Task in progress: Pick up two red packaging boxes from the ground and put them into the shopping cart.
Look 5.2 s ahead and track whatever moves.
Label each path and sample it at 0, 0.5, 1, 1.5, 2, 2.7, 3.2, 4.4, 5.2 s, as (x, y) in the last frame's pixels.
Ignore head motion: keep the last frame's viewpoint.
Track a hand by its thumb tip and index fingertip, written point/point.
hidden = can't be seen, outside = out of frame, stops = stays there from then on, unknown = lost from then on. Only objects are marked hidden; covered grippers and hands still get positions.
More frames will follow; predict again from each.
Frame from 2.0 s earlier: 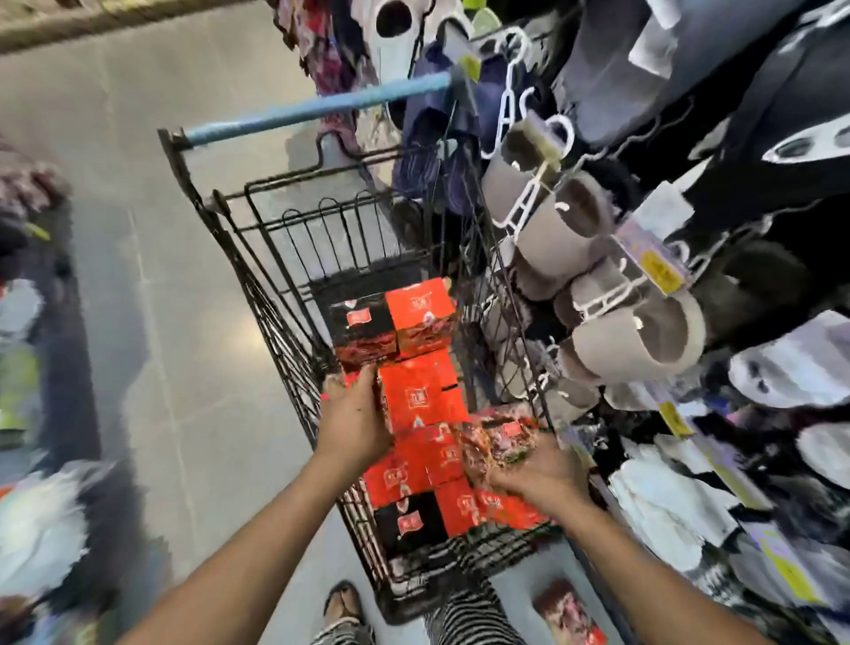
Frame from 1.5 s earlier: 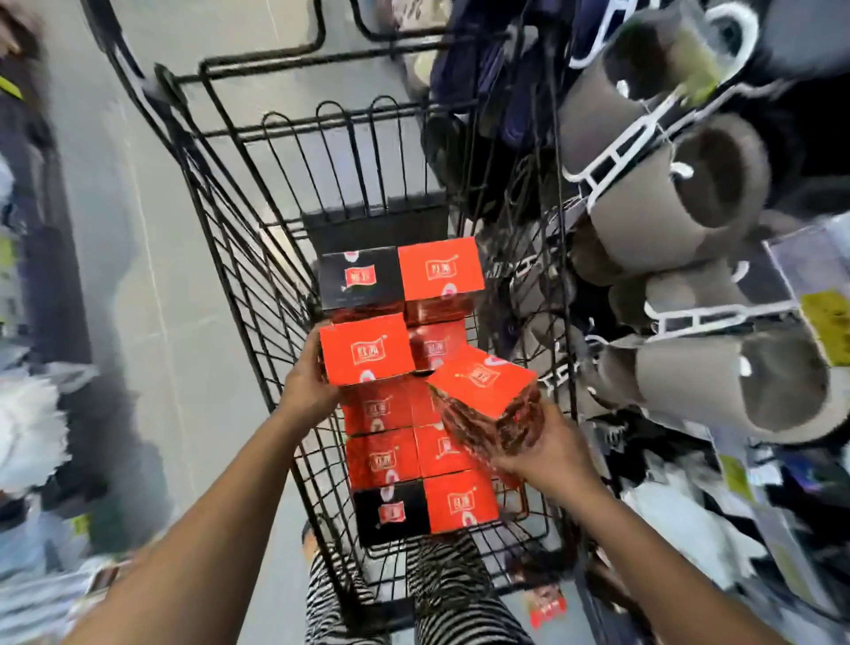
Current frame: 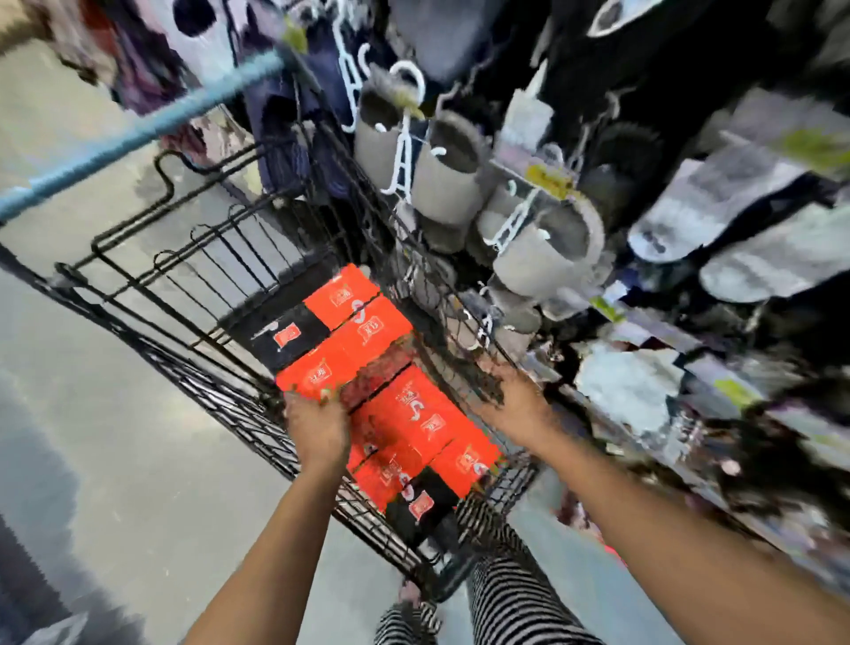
red packaging box: (596, 519) (596, 519) (596, 519) (596, 519) (598, 523) (673, 595) outside outside outside
left hand: (333, 383)/(313, 386) (678, 534)/(644, 464) outside (654, 638)/(605, 620) (605, 523)/(569, 517) (691, 616)/(694, 580) outside outside outside
right hand: (477, 406)/(490, 378) outside outside outside outside outside outside outside outside

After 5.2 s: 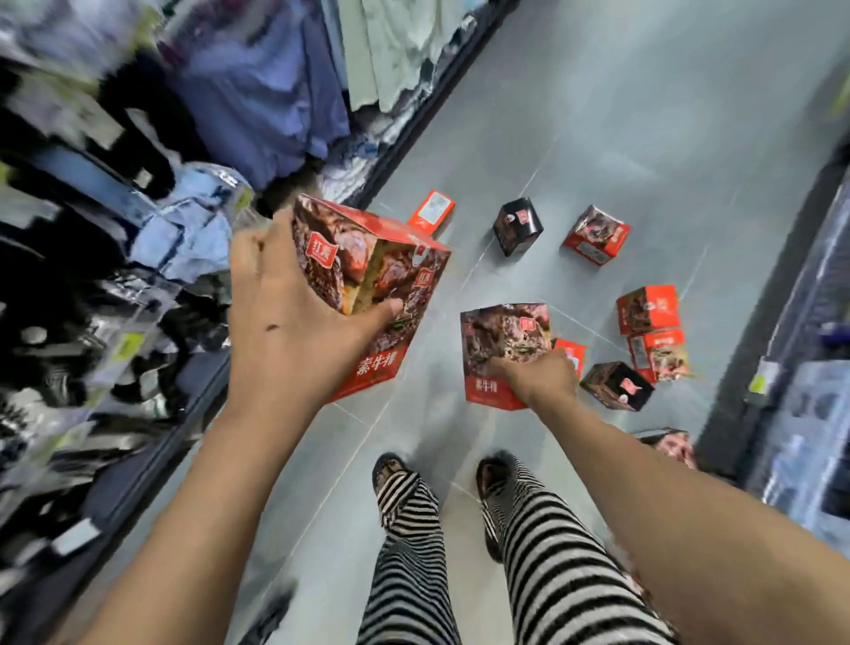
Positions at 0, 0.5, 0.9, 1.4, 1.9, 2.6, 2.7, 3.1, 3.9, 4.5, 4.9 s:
red packaging box: (368, 293) (140, 542) hidden hidden hidden outside outside outside outside outside outside
red packaging box: (506, 354) (479, 411) outside outside hidden outside outside outside outside outside outside
left hand: (398, 303)/(308, 211) (173, 621)/outside unknown
right hand: (483, 357)/(523, 361) (449, 422)/(514, 370) (276, 611)/(344, 487) outside unknown

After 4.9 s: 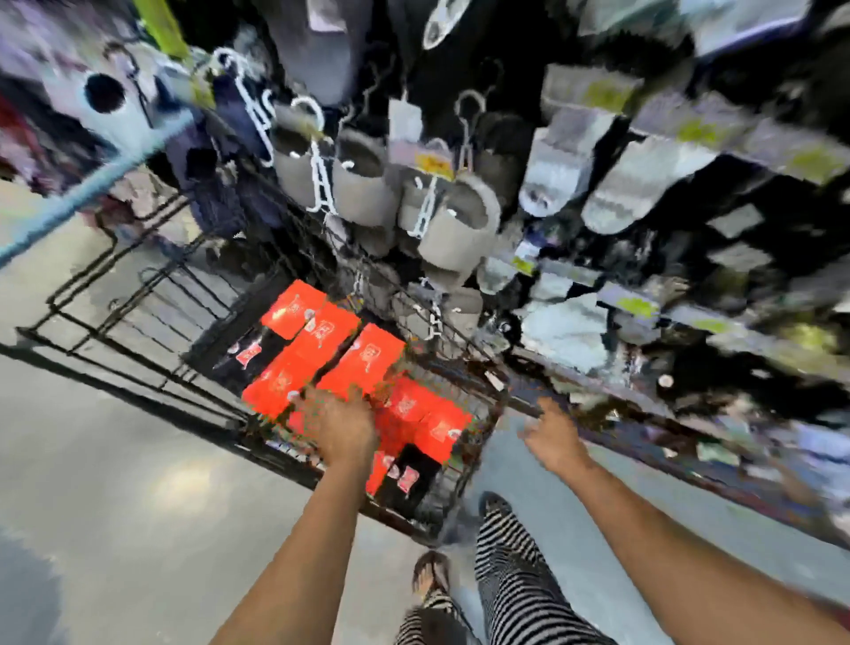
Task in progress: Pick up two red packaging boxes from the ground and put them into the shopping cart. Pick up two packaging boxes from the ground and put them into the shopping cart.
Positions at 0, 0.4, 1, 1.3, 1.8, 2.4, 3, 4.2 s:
left hand: (354, 387)/(315, 391) (667, 454)/(634, 418) outside outside outside outside outside outside
right hand: (522, 426)/(528, 417) (740, 644)/(777, 641) outside outside outside outside outside outside

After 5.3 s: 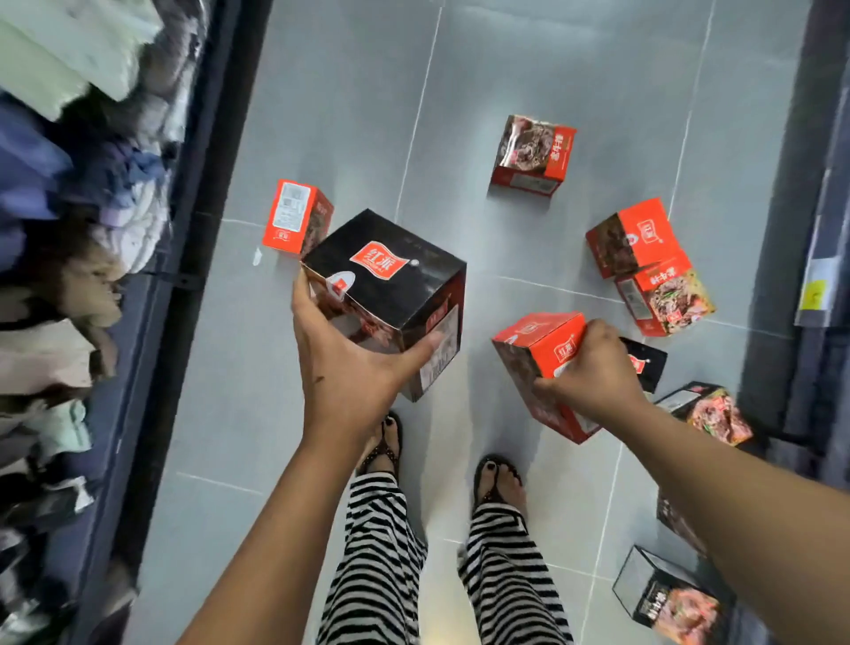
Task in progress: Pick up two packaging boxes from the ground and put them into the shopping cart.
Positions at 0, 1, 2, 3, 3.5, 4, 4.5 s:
black packaging box: (385, 295) hidden hidden outside outside outside outside
red packaging box: (551, 372) outside hidden outside outside outside outside

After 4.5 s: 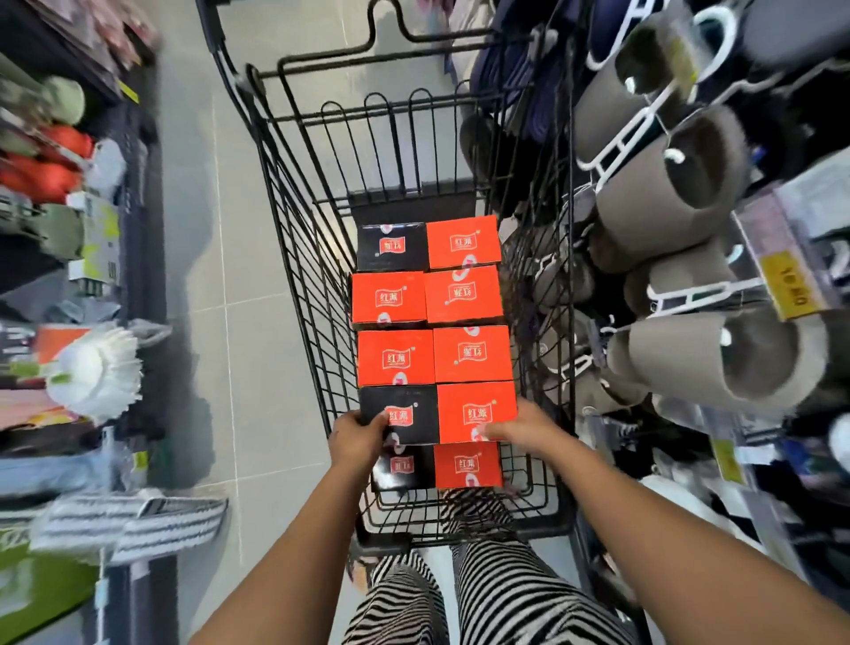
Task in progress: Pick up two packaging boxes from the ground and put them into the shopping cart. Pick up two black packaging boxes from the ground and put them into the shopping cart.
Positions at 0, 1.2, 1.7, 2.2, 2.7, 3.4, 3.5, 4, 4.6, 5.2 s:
left hand: (388, 410)/(384, 420) outside outside outside outside outside outside outside outside outside
right hand: (475, 435)/(486, 416) outside outside outside outside outside outside outside outside outside

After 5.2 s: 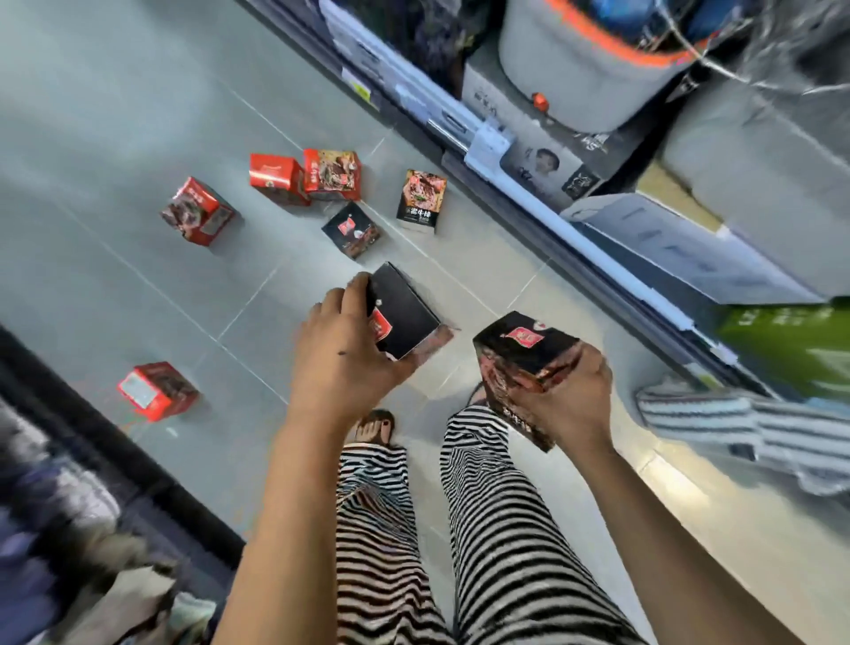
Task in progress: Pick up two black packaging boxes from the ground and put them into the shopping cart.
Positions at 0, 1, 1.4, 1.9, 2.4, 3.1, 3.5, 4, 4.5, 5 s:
black packaging box: (402, 317) outside hidden hidden outside outside outside outside outside outside
black packaging box: (526, 372) outside outside outside outside outside outside outside outside outside
left hand: (440, 351)/(372, 278) outside unknown
right hand: (506, 387)/(563, 351) outside outside outside outside outside outside outside outside outside

